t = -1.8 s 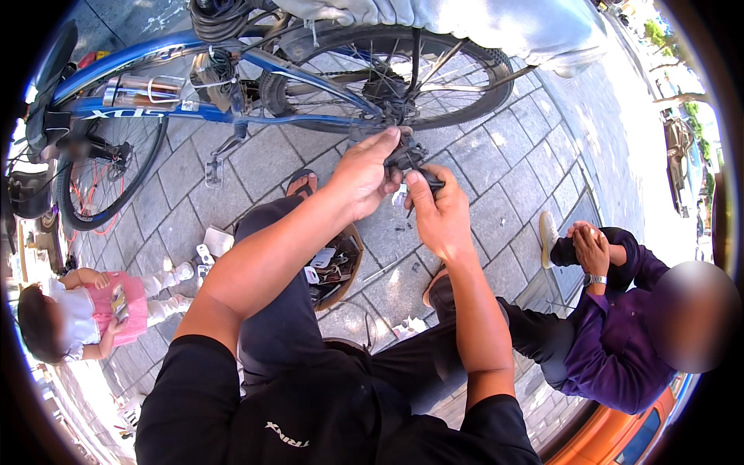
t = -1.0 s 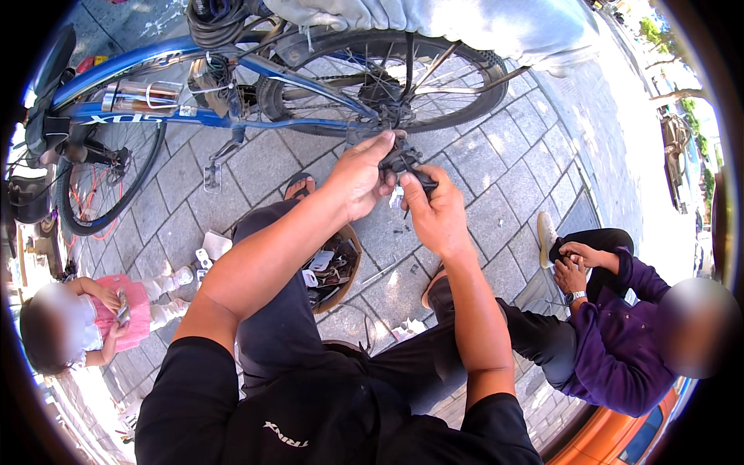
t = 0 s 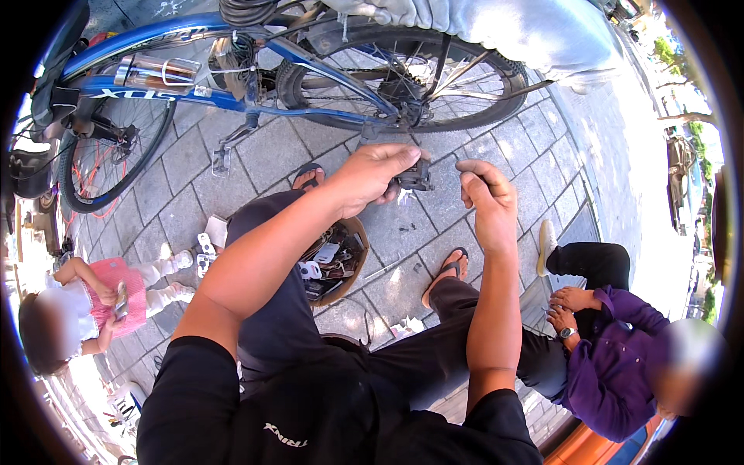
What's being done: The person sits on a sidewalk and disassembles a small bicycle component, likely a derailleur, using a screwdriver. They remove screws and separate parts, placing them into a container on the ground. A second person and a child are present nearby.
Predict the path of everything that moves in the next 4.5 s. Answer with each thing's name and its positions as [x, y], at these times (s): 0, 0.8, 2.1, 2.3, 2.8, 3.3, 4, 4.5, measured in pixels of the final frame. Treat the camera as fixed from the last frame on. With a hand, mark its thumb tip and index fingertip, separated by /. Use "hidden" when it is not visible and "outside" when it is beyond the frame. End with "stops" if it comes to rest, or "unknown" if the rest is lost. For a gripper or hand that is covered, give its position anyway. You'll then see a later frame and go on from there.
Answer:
dark gray bicycle brake caliper: [413, 176] [417, 180] [431, 194] [433, 179] [431, 170] [431, 167] [432, 165] [425, 156]
black three-way hex wrench: [474, 180] [460, 174] [472, 194] [487, 196] [461, 203] [457, 197] [470, 184] [467, 192]
left hand: [418, 149]/[429, 161] [419, 158]/[423, 170] [441, 172]/[442, 176] [433, 158]/[443, 167] [427, 149]/[440, 157] [424, 149]/[438, 153] [424, 148]/[437, 147] [413, 139]/[431, 139]
right hand: [466, 176]/[462, 167] [456, 149]/[451, 146] [457, 182]/[461, 178] [467, 183]/[471, 178] [448, 188]/[453, 183] [446, 183]/[450, 180] [451, 174]/[469, 166] [448, 185]/[457, 176]

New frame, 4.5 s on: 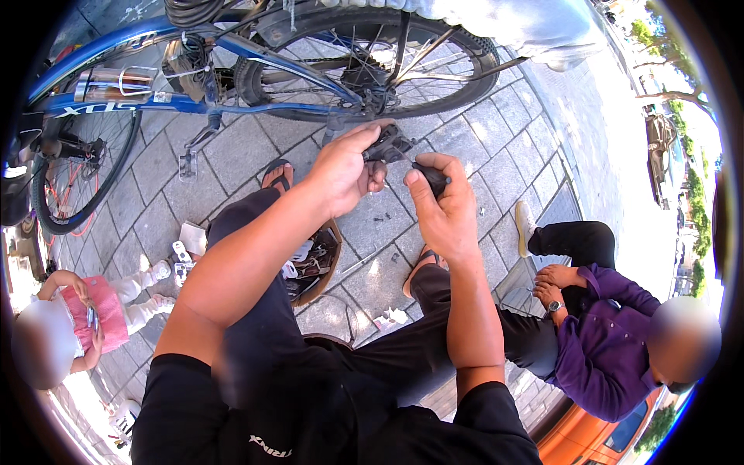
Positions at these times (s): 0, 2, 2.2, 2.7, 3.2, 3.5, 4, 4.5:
dark gray bicycle brake caliper: [387, 144] [385, 132] [386, 129] [368, 147] [360, 168] [362, 152] [361, 153] [359, 147]
black three-way hex wrench: [432, 179] [427, 174] [436, 168] [414, 178] [395, 204] [401, 186] [406, 184] [410, 179]
left hand: [373, 128]/[393, 125] [370, 127]/[391, 110] [372, 125]/[391, 110] [365, 126]/[386, 128] [364, 134]/[378, 152] [360, 125]/[376, 137] [357, 124]/[373, 134] [354, 119]/[375, 130]
right hand: [412, 174]/[422, 163] [424, 163]/[424, 152] [424, 167]/[439, 145] [410, 197]/[422, 158] [385, 215]/[397, 193] [418, 168]/[382, 186] [405, 199]/[417, 174] [425, 174]/[418, 184]

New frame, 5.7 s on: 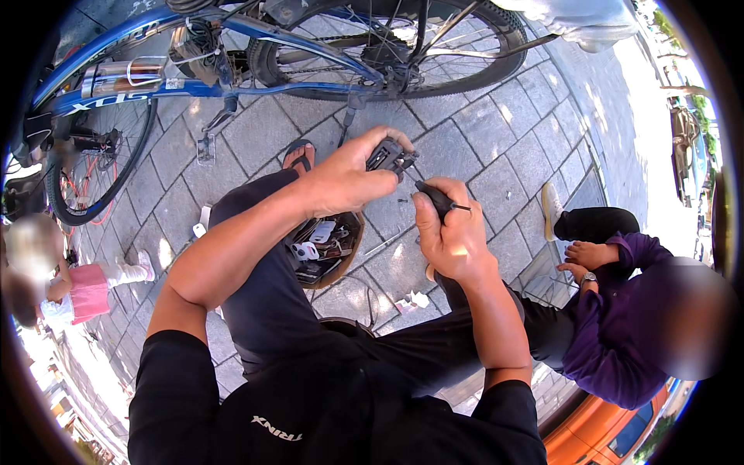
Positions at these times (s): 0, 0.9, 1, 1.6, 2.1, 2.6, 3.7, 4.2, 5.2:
dark gray bicycle brake caliper: [389, 157] [391, 136] [393, 140] [393, 129] [395, 138] [406, 166] [405, 123] [416, 110] [403, 101]
black three-way hex wrench: [437, 200] [437, 179] [439, 179] [448, 165] [445, 176] [462, 174] [463, 158] [467, 144] [436, 165]
left hand: [392, 183]/[408, 154] [402, 157]/[408, 131] [403, 161]/[410, 135] [405, 149]/[410, 120] [409, 161]/[414, 128] [409, 131]/[423, 146] [390, 108]/[417, 111] [394, 96]/[433, 103] [382, 88]/[423, 94]
right hand: [418, 200]/[427, 190] [447, 199]/[453, 165] [446, 194]/[452, 170] [458, 179]/[459, 173] [468, 169]/[443, 192] [467, 163]/[458, 178] [455, 159]/[443, 156] [452, 141]/[446, 135] [419, 160]/[430, 152]

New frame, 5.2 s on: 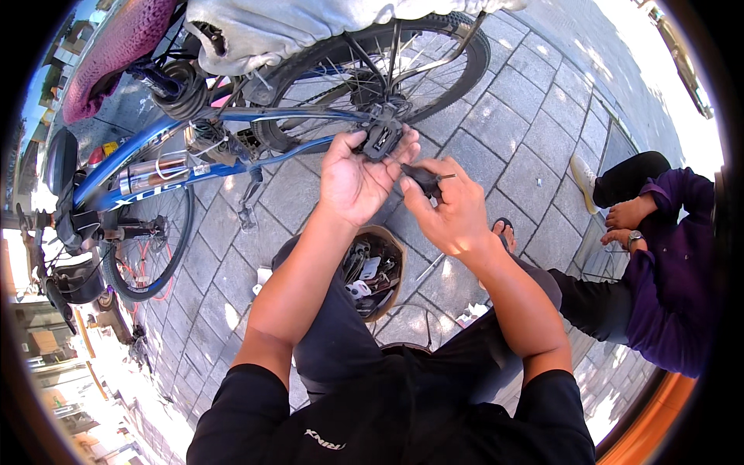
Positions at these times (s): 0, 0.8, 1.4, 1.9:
left hand: [359, 132]/[397, 122] [356, 133]/[379, 112] [354, 136]/[374, 110] [356, 139]/[379, 114]
right hand: [408, 183]/[418, 172] [410, 180]/[412, 171] [413, 179]/[410, 174] [424, 180]/[411, 171]

